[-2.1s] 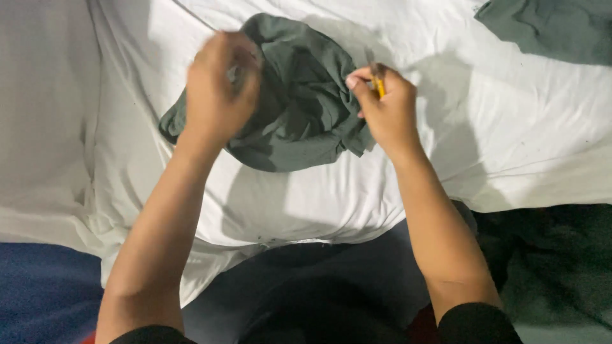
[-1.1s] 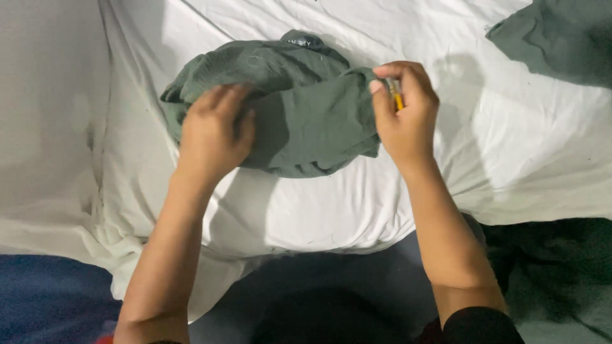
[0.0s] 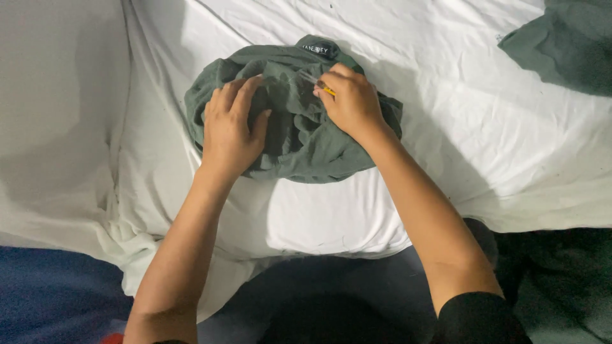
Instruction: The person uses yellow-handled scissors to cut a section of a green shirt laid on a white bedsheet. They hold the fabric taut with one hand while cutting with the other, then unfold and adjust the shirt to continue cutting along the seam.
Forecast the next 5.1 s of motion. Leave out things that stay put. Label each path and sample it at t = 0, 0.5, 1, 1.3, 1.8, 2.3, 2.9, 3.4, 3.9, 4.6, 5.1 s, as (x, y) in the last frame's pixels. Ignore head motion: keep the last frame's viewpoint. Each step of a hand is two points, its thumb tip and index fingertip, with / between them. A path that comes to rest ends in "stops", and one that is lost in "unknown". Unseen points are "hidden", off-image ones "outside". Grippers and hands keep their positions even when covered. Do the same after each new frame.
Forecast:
yellow-handled scissors: (324, 88) (425, 225) (388, 95) (352, 74) (372, 238) (353, 156) (400, 123) (375, 120) (351, 111) (399, 89) (414, 115)
left hand: (264, 111)/(258, 78) (267, 94)/(264, 66) (267, 74)/(264, 80) (261, 73)/(259, 74) (262, 108)/(254, 116) (278, 117)/(280, 83) (164, 27)/(171, 7) (280, 129)/(271, 118) (297, 165)/(293, 158) (337, 163)/(333, 148) (299, 139)/(292, 119)
right hand: (317, 90)/(324, 89) (406, 244)/(412, 248) (369, 94)/(369, 92) (339, 75)/(343, 74) (358, 266)/(364, 261) (335, 164)/(337, 154) (369, 120)/(392, 109) (368, 126)/(373, 121) (341, 112)/(350, 95) (388, 101)/(386, 104) (380, 122)/(398, 82)

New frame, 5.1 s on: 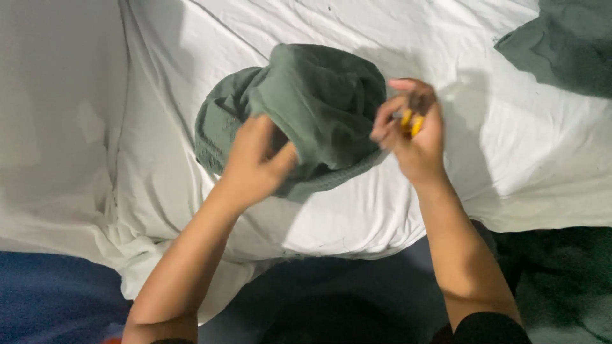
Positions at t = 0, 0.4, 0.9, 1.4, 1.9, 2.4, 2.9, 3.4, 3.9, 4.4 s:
green shirt: (296, 115) (316, 116) (303, 73) (294, 63) (308, 84) (329, 88) (318, 96) (310, 107) (305, 104) (312, 107)
yellow-handled scissors: (413, 115) (449, 114) (429, 88) (415, 69) (356, 117) (424, 104) (418, 102) (392, 115) (353, 181) (372, 123)
left hand: (298, 140)/(292, 120) (325, 155)/(318, 110) (226, 45)/(219, 33) (262, 121)/(275, 112) (343, 203)/(339, 207) (313, 157)/(308, 127) (291, 151)/(297, 151) (285, 173)/(284, 163) (317, 157)/(306, 134) (311, 155)/(302, 127)
right hand: (379, 122)/(397, 83) (424, 111)/(435, 115) (427, 0)/(431, 4) (418, 80)/(405, 82) (343, 127)/(358, 106) (416, 105)/(408, 104) (406, 105)/(419, 100) (369, 117)/(372, 116) (321, 196)/(335, 183) (349, 120)/(358, 129)

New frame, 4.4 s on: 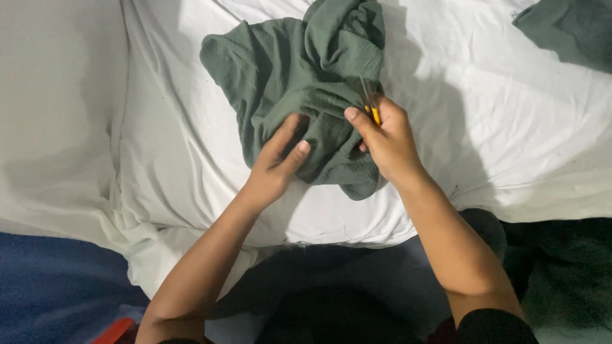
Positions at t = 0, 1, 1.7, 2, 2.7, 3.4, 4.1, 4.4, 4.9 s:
green shirt: (306, 91) (280, 100) (285, 107) (277, 107) (274, 109) (274, 108) (269, 109) (273, 112) (272, 114)
yellow-handled scissors: (371, 107) (367, 92) (365, 100) (360, 124) (351, 123) (354, 114) (366, 109) (384, 97) (396, 107)
left hand: (307, 142)/(299, 113) (99, 103)/(93, 86) (291, 176)/(307, 168) (309, 136)/(305, 125) (294, 149)/(281, 135) (276, 134)/(283, 133) (309, 146)/(290, 126) (253, 114)/(260, 112) (259, 115)/(269, 117)
right hand: (347, 104)/(356, 114) (345, 103)/(361, 85) (340, 113)/(360, 104) (328, 142)/(337, 119) (324, 137)/(340, 109) (343, 112)/(354, 93) (354, 120)/(348, 112) (360, 98)/(369, 97) (374, 107)/(374, 105)

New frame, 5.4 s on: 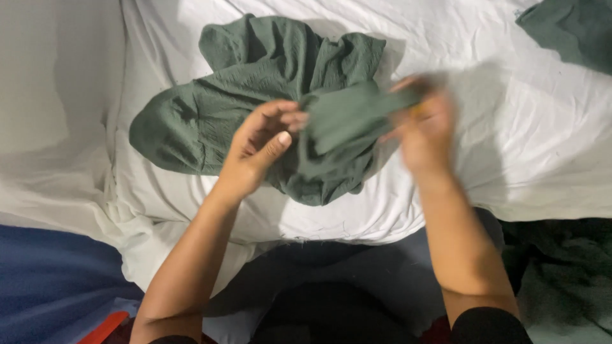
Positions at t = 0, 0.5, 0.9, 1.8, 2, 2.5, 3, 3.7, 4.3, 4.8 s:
green shirt: (282, 100) (302, 107) (305, 101) (299, 108) (297, 112) (295, 111) (289, 113) (283, 111) (286, 114) (289, 114)
yellow-handled scissors: (417, 108) (551, 76) (366, 142) (376, 137) (368, 151) (360, 137) (354, 131) (353, 136) (352, 140) (347, 142)
left hand: (291, 134)/(293, 101) (234, 122)/(241, 123) (257, 149)/(247, 102) (274, 151)/(266, 128) (281, 171)/(280, 140) (311, 165)/(314, 131) (313, 155)/(313, 129) (301, 144)/(306, 126) (275, 129)/(275, 126) (293, 163)/(283, 129)
right hand: (389, 101)/(409, 84) (517, 77)/(544, 59) (363, 149)/(357, 134) (353, 152)/(353, 134) (362, 161)/(359, 149) (342, 139)/(343, 136) (335, 133)/(333, 129) (361, 178)/(370, 193) (338, 140)/(342, 138) (333, 141)/(337, 130)

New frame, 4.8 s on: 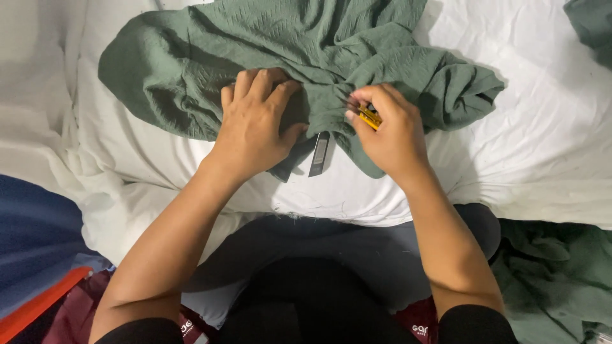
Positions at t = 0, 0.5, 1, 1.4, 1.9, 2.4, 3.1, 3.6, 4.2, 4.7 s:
yellow-handled scissors: (365, 115) (377, 109) (360, 139) (360, 134) (355, 139) (361, 126) (342, 124) (339, 123) (342, 123) (379, 116)
left hand: (299, 131)/(292, 90) (299, 106)/(304, 99) (314, 122)/(320, 123) (324, 131)/(331, 120) (339, 132)/(349, 106) (317, 116)/(321, 105) (315, 115)/(318, 110) (318, 113)/(318, 104) (317, 113)/(319, 107) (290, 96)/(296, 77)
right hand: (348, 111)/(356, 100) (363, 105)/(365, 103) (331, 123)/(334, 117) (345, 113)/(343, 116) (347, 113)/(341, 122) (357, 126)/(354, 108) (336, 132)/(342, 116) (338, 131)/(341, 117) (344, 128)/(345, 119) (361, 110)/(368, 111)

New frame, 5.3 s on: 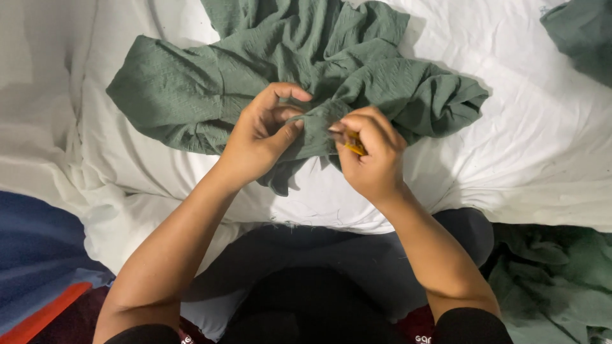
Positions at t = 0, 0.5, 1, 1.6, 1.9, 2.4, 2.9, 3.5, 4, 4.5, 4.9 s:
green shirt: (296, 78) (299, 75) (301, 73) (305, 76) (319, 100) (308, 79) (311, 77) (304, 76) (304, 73) (301, 73) (298, 74)
yellow-handled scissors: (352, 143) (358, 142) (370, 125) (389, 110) (457, 117) (410, 114) (461, 93) (408, 96) (404, 102) (392, 101) (392, 104)
left hand: (299, 124)/(308, 97) (302, 127)/(309, 101) (273, 107)/(288, 103) (255, 103)/(247, 90) (250, 151)/(253, 122) (247, 100)/(260, 78) (183, 88)/(201, 52) (242, 100)/(252, 91) (250, 98)/(237, 73) (247, 77)/(227, 105) (235, 102)/(236, 65)
right hand: (335, 124)/(339, 127) (340, 122)/(343, 127) (341, 118)/(352, 110) (366, 105)/(384, 105) (439, 129)/(431, 120) (383, 142)/(409, 114) (424, 98)/(445, 91) (389, 96)/(400, 89) (377, 93)/(400, 83) (384, 99)/(395, 109) (392, 110)/(395, 97)

